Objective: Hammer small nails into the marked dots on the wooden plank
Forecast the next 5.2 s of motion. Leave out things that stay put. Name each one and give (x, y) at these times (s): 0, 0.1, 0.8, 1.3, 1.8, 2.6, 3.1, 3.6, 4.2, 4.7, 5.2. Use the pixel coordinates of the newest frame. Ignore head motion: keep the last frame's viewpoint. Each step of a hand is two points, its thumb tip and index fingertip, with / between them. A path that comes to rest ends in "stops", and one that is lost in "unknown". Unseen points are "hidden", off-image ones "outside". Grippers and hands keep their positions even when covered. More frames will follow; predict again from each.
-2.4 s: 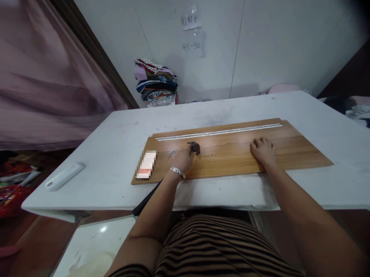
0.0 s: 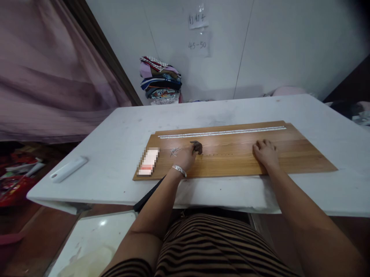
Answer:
claw hammer with yellow and black handle: hidden (197, 147) (197, 147) (196, 147) (197, 146) (196, 148) (197, 148) (196, 147) (197, 147) (195, 140) (218, 155)
right hand: (255, 144)/(254, 145) (255, 144)/(254, 145) (255, 145)/(254, 145) (256, 144)/(255, 146) (255, 145)/(254, 145) (256, 144)/(254, 146) (255, 145)/(254, 146) (255, 145)/(254, 145) (255, 144)/(254, 145) (250, 141)/(248, 138) (199, 137)/(200, 134)

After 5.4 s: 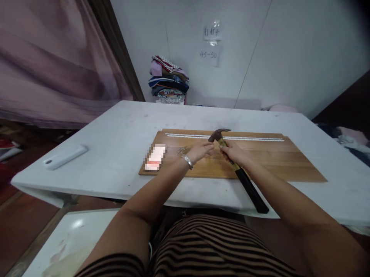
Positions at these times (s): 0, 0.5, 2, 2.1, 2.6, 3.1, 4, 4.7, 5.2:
claw hammer with yellow and black handle: (232, 162) (218, 146) (214, 148) stops
left hand: (214, 147)/(215, 146) (198, 161)/(201, 163) (197, 160)/(199, 161) stops
right hand: (216, 146)/(220, 147) (219, 152)/(220, 155) (215, 153)/(217, 156) stops

